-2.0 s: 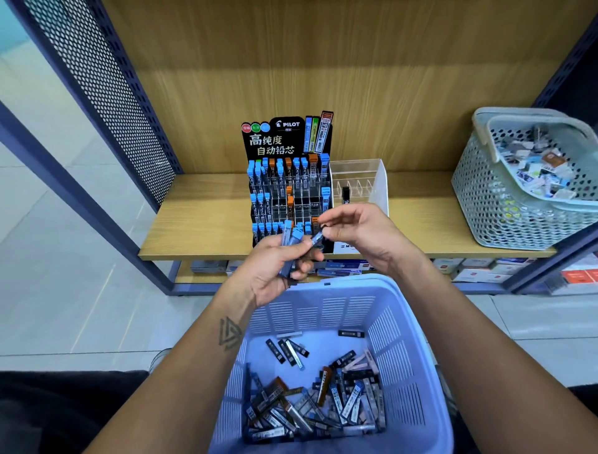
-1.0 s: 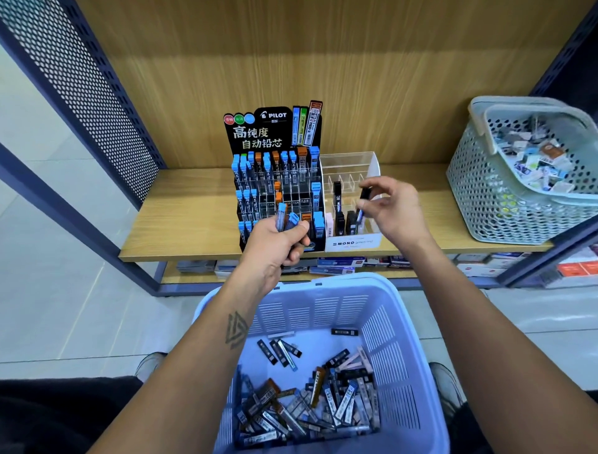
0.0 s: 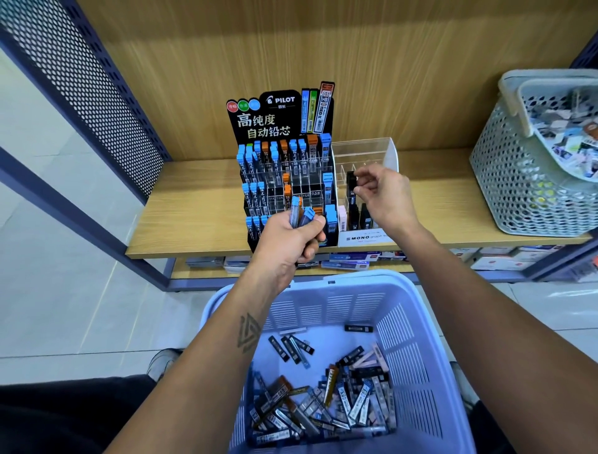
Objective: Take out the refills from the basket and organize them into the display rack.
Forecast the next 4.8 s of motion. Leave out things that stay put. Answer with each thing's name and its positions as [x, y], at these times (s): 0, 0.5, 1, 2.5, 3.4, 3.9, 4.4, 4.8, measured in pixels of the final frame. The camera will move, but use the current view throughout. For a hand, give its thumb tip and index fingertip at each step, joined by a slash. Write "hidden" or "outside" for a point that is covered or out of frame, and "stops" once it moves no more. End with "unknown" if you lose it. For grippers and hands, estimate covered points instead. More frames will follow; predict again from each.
wide blue-capped refill case: [306, 218] [304, 241] [303, 234] [325, 185] [324, 177] stops
slim blue-capped refill case: [295, 212] [283, 216] [279, 222] [286, 203] [291, 208] [301, 214] [311, 199] [311, 209]
slim orange refill case: hidden hidden hidden hidden hidden [312, 208] [310, 219] [285, 207]
left hand: [319, 222]/[317, 228] [298, 215]/[309, 232] [287, 221]/[298, 232] [298, 201]/[308, 217] [308, 216]/[316, 224] [319, 225]/[325, 231] [314, 234]/[324, 241] [300, 225]/[307, 229]
right hand: [359, 191]/[355, 172] [310, 218]/[312, 230] [325, 211]/[321, 200] [331, 167]/[326, 160] [331, 174]/[323, 171] [322, 200]/[316, 192] [323, 185]/[325, 182] [317, 203]/[310, 196]

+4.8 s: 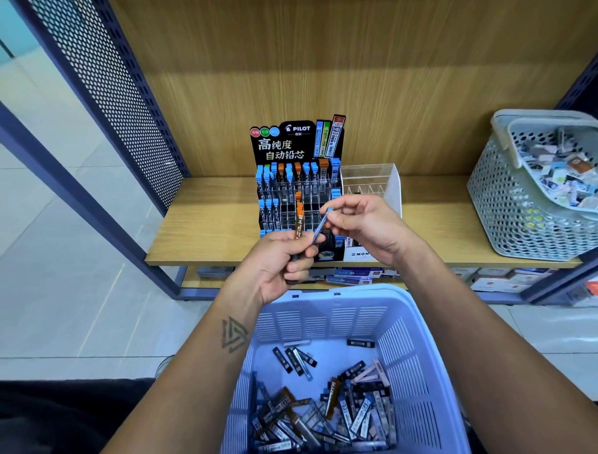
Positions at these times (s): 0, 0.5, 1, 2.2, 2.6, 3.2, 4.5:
slim blue-capped refill case: [321, 225] [294, 195] [277, 205] stops
slim orange refill case: [299, 222] [246, 214] [240, 214] [301, 216] [293, 224] [296, 212] [297, 193]
left hand: [311, 238]/[318, 242] [258, 224]/[268, 229] [257, 223]/[269, 226] [280, 228]/[282, 229] [287, 222]/[286, 222] [283, 230]/[279, 225] [273, 230]/[280, 229]
right hand: [327, 219]/[322, 213] [299, 184]/[298, 178] [275, 193]/[276, 188] [322, 212]/[314, 207] [294, 237]/[291, 227] [306, 200]/[304, 190] [302, 179]/[299, 174]

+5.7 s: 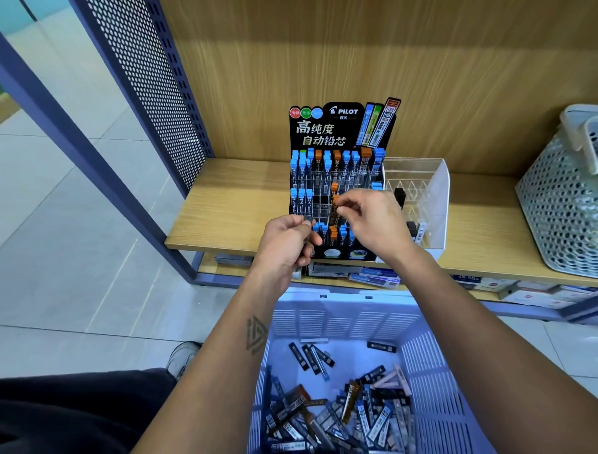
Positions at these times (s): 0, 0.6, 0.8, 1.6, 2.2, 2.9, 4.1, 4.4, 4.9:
black lead refill case: hidden [313, 234] [327, 227] [360, 223] [388, 231] [429, 221] [402, 206] [404, 206] [408, 201]
left hand: [306, 227]/[311, 224] [314, 233]/[314, 222] [328, 233]/[331, 220] [342, 228]/[343, 215] [386, 229]/[396, 219] [401, 243]/[411, 233] [402, 252]/[409, 231] [389, 252]/[403, 237] [322, 335]/[325, 337]
right hand: [340, 206]/[336, 198] [354, 202]/[347, 198] [351, 211]/[345, 208] [386, 242]/[385, 225] [400, 249]/[409, 236] [443, 218]/[445, 199] [419, 195]/[412, 186] [425, 200]/[418, 188] [356, 309]/[350, 312]

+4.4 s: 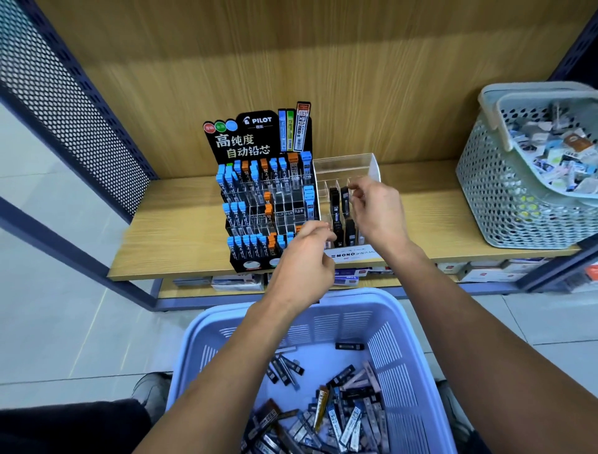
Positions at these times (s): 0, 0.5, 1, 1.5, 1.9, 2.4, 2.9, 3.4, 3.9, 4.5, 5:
bunch of refill cases: hidden hidden hidden hidden hidden hidden [300, 402] [287, 385] [279, 356] [256, 305] [251, 250]
wide orange-capped refill case: hidden hidden hidden hidden hidden hidden hidden hidden [305, 355] [292, 307] [280, 281]
wide orange-capped refill case: hidden hidden hidden hidden hidden hidden hidden hidden hidden [347, 368] [356, 298]
blue lead refill case: hidden hidden hidden hidden hidden hidden hidden hidden hidden [261, 369] [238, 318]
left hand: [322, 254]/[336, 237] [272, 347]/[277, 349] [278, 433]/[266, 386] outside/[273, 409] [262, 453]/[271, 409] [273, 444]/[274, 406] [281, 428]/[283, 395] [275, 403]/[275, 388] [285, 368]/[281, 371] [286, 305]/[289, 310] [284, 260]/[267, 272]
right hand: [359, 196]/[350, 185] [302, 316]/[297, 320] [307, 417]/[296, 375] outside/[288, 409] [309, 451]/[293, 409] [293, 433]/[291, 405] [327, 421]/[306, 390] [333, 403]/[319, 385] [309, 367]/[301, 354] [299, 326]/[293, 337] [286, 255]/[289, 263]

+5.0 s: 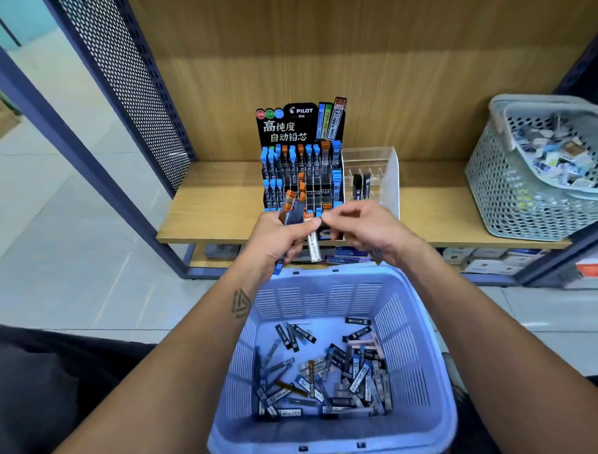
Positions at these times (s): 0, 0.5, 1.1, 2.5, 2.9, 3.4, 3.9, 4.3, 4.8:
bunch of refill cases: [293, 212] [312, 200] [278, 207] [306, 217] [285, 217] [273, 223] [259, 218] [256, 212] [260, 210]
wide orange-capped refill case: [313, 241] [325, 229] [327, 209] stops
slim orange refill case: hidden hidden hidden [337, 214] [315, 212] [306, 216] [312, 195] [304, 190] [304, 176]
wide orange-capped refill case: [377, 255] hidden hidden [349, 223] [352, 241] [348, 241] hidden hidden hidden
blue lead refill case: [279, 265] [288, 253] [280, 256] [297, 272] [280, 270] [274, 273] [268, 264] [266, 258] [269, 258]
left hand: [319, 222]/[305, 231] [330, 217]/[320, 219] [305, 207]/[292, 217] [327, 229]/[324, 233] [306, 228]/[305, 235] [294, 228]/[298, 237] [280, 219]/[286, 227] [277, 214]/[282, 221] [282, 214]/[286, 220]
right hand: [322, 217]/[322, 225] [330, 206]/[333, 206] [331, 192]/[330, 193] [345, 190]/[335, 184] [327, 195]/[320, 203] [319, 203]/[316, 205] [327, 182]/[325, 177] [316, 175]/[314, 172] [317, 160]/[315, 158]

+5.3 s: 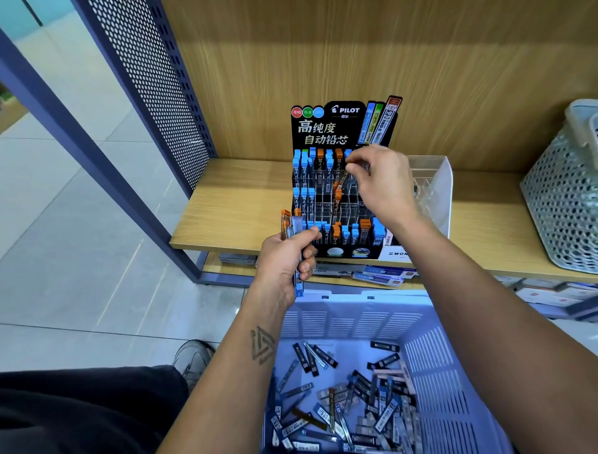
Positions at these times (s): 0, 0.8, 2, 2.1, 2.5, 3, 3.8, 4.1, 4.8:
bunch of refill cases: [292, 226] [292, 227] [334, 235] [339, 236] [315, 228] [311, 226] [305, 223] [284, 223] [316, 230]
wide orange-capped refill case: hidden hidden [378, 232] [380, 236] [396, 190] [370, 226] stops
blue lead refill case: [298, 283] [298, 282] [324, 299] [326, 300] [317, 287] [312, 285] [314, 279] [318, 262] [410, 189]
left hand: [316, 232]/[320, 239] [317, 233]/[319, 240] [360, 251]/[353, 253] [360, 252]/[354, 253] [341, 236]/[333, 239] [338, 235]/[330, 238] [327, 220]/[326, 237] [304, 211]/[310, 232] [340, 227]/[336, 247]
right hand: [349, 164]/[347, 158] [347, 177]/[340, 173] [390, 226]/[383, 214] [387, 222]/[385, 215] [405, 182]/[405, 172] [372, 214]/[369, 208] [378, 223]/[371, 221] [326, 275]/[335, 271] [423, 183]/[425, 171]

